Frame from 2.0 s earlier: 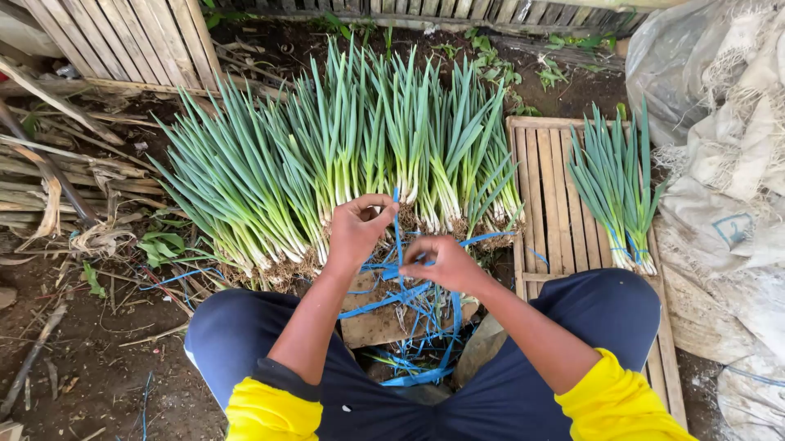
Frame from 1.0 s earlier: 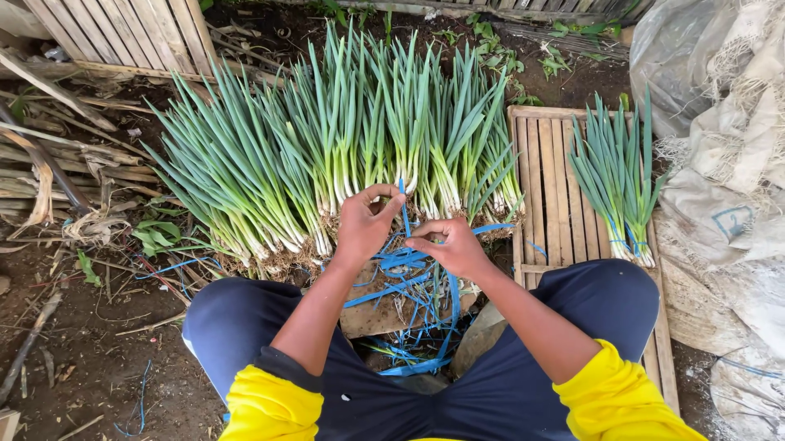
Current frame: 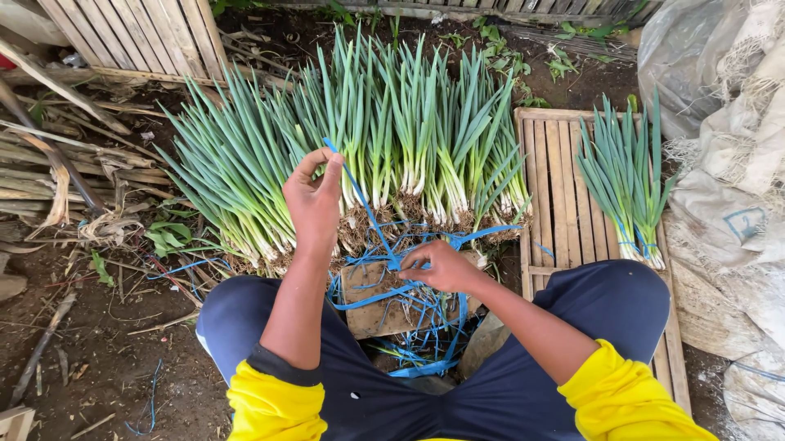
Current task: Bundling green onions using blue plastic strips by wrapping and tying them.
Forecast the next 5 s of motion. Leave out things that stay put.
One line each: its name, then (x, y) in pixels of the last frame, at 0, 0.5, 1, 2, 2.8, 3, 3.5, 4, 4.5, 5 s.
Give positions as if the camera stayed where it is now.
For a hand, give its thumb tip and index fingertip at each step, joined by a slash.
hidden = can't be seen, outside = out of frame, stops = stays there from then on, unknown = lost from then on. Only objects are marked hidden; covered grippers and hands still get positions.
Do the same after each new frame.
blue plastic strip: (361, 198) (356, 204) (404, 246) (481, 192) (453, 195) (438, 183) (434, 180) (454, 193) (439, 221) (433, 219)
bunch of green onions: (416, 127) (416, 127) (416, 127) (416, 127) (416, 127) (416, 127) (426, 119) (435, 119) (396, 133) (382, 125)
left hand: (334, 163)/(339, 158) (324, 165)/(334, 158) (405, 205)/(417, 204) (418, 281)/(422, 281) (407, 255)/(412, 233) (411, 254)/(414, 227) (412, 250)/(415, 221) (412, 241)/(408, 219) (426, 196)/(400, 199) (406, 181)/(384, 177)
right hand: (405, 275)/(402, 274) (406, 288)/(406, 290) (410, 247)/(397, 247) (491, 175)/(477, 175) (439, 194)/(436, 197) (418, 180)/(446, 178) (420, 182)/(444, 179) (433, 177)/(446, 181) (418, 238)/(422, 222) (415, 246)/(420, 230)

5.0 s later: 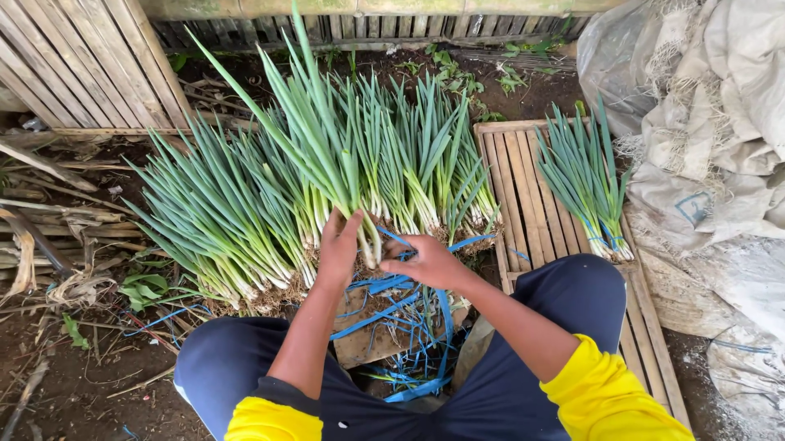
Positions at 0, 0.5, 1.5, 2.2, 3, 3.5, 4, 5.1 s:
blue plastic strip: (395, 238) (424, 216) (381, 275) (377, 303) (405, 244) (388, 198) (385, 190) (400, 238)
bunch of green onions: (329, 157) (324, 167) (353, 169) (338, 171) (288, 153) (223, 136) (203, 159) (321, 158)
left hand: (363, 206)/(345, 203) (357, 213)/(371, 195) (368, 220)/(368, 213) (362, 211)/(346, 208) (312, 188)/(294, 180) (294, 189)/(282, 165) (296, 207)/(283, 179) (366, 211)/(355, 213)
right hand: (380, 265)/(385, 250) (408, 233)/(401, 225) (399, 266)/(387, 270) (397, 291)/(385, 304) (401, 247)/(413, 255) (385, 204)/(392, 197) (376, 200)/(392, 191) (385, 258)/(388, 237)

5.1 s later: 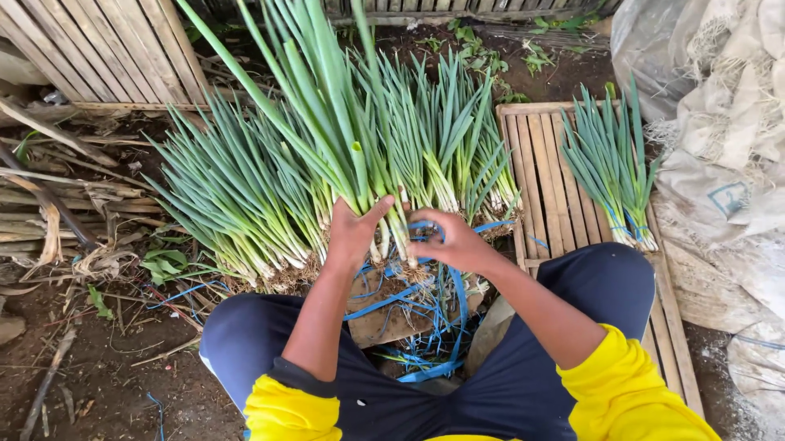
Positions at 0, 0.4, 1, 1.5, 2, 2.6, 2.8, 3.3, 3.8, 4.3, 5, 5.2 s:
blue plastic strip: (421, 225) (429, 207) (428, 214) (430, 214) (429, 211) (431, 209) (430, 211) (431, 211) (435, 211) (431, 215) (436, 206) (436, 206)
left hand: (387, 197)/(376, 198) (390, 196)/(366, 199) (398, 208)/(391, 187) (406, 209)/(392, 186) (400, 205)/(388, 188) (399, 198)/(382, 176) (412, 184)/(371, 194) (400, 199)/(385, 174) (416, 177)/(383, 186) (415, 188)/(392, 174) (417, 203)/(383, 168) (411, 202)/(380, 169)
right hand: (406, 246)/(408, 224) (415, 226)/(419, 214) (411, 224)/(417, 216) (419, 219)/(419, 219) (416, 221)/(418, 218) (421, 224)/(424, 225) (419, 234)/(423, 229) (430, 226)/(429, 229) (425, 226)/(424, 228) (409, 230)/(415, 216) (429, 221)/(424, 222) (421, 228)/(423, 222)

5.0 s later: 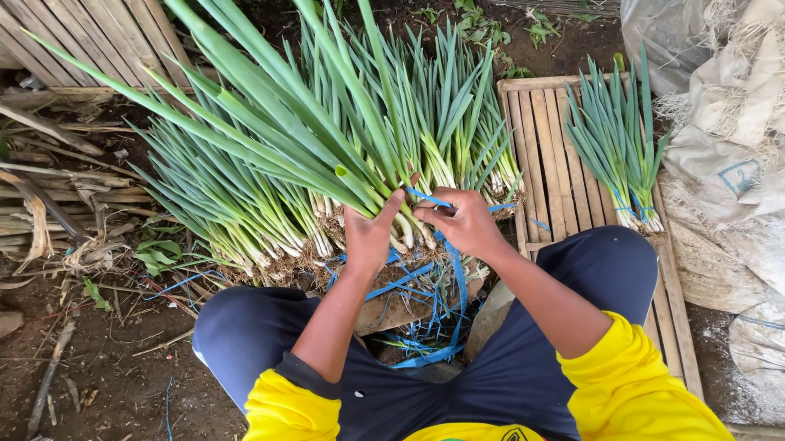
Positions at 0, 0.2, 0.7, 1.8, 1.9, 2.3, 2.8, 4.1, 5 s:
blue plastic strip: (428, 197) (428, 197) (430, 197) (424, 206) (425, 204) (421, 215) (408, 240) (383, 319) (416, 242)
bunch of green onions: (334, 145) (334, 144) (336, 144) (325, 146) (327, 147) (309, 136) (347, 139) (332, 125) (359, 138)
left hand: (407, 195)/(371, 159) (402, 194)/(368, 160) (401, 198)/(374, 167) (398, 189)/(370, 155) (400, 187)/(372, 152) (372, 184)/(352, 156) (396, 195)/(369, 165) (362, 173)/(325, 145) (397, 194)/(380, 165)
right hand: (421, 213)/(416, 214) (413, 220)/(416, 214) (416, 214)/(417, 212) (411, 221)/(411, 215) (411, 220)/(411, 218) (406, 224)/(409, 224) (405, 247)/(408, 240) (394, 315)/(382, 318) (406, 249)/(408, 238)

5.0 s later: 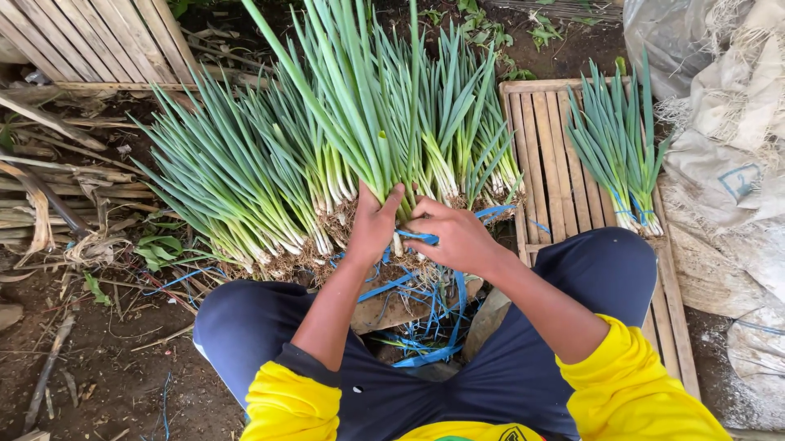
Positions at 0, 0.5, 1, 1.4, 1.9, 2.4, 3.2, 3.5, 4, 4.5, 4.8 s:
blue plastic strip: (418, 236) (401, 259) (409, 263) (406, 231) (413, 226) (406, 237) (409, 239) (418, 244) (416, 257) (412, 261) (427, 200)
bunch of green onions: (363, 132) (358, 138) (357, 138) (331, 133) (347, 125) (351, 126) (344, 124) (363, 126) (379, 128) (336, 118) (356, 126)
left hand: (400, 189)/(383, 160) (384, 188)/(375, 165) (382, 188)/(381, 168) (385, 179)/(358, 164) (389, 181)/(362, 163) (389, 181)/(354, 160) (392, 185)/(349, 161) (404, 192)/(357, 158) (404, 194)/(369, 158) (383, 177)/(329, 143) (397, 189)/(367, 150)
right hand: (408, 244)/(410, 233) (410, 256)/(412, 256) (415, 256)/(420, 258) (393, 261)/(397, 222) (405, 236)/(401, 222) (415, 233)/(405, 233) (400, 245)/(401, 234) (408, 241)/(411, 239) (409, 243)/(395, 235) (409, 270)/(420, 272) (412, 227)/(411, 208)

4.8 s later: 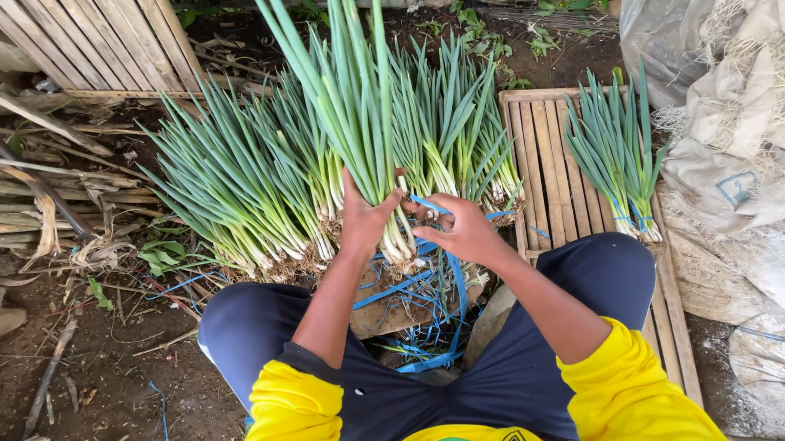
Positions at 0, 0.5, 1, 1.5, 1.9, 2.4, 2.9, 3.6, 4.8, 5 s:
blue plastic strip: (429, 205) (438, 198) (413, 244) (484, 167) (454, 187) (424, 240) (428, 219) (455, 196) (426, 222) (438, 199)
bunch of green onions: (361, 132) (351, 133) (327, 126) (375, 132) (357, 141) (335, 144) (349, 137) (375, 153) (366, 171) (383, 167)
left hand: (400, 193)/(371, 156) (401, 189)/(364, 184) (379, 181)/(359, 164) (415, 201)/(389, 178) (400, 203)/(408, 169) (381, 206)/(384, 154) (396, 195)/(389, 163) (377, 189)/(386, 197) (395, 194)/(373, 206) (382, 208)/(396, 213)
right hand: (414, 231)/(413, 212) (426, 202)/(427, 214) (408, 252)/(413, 255) (462, 178)/(454, 162) (439, 195)/(446, 208) (400, 261)/(399, 231) (413, 227)/(413, 218) (431, 198)/(440, 186) (433, 242)/(422, 211) (437, 222)/(433, 192)

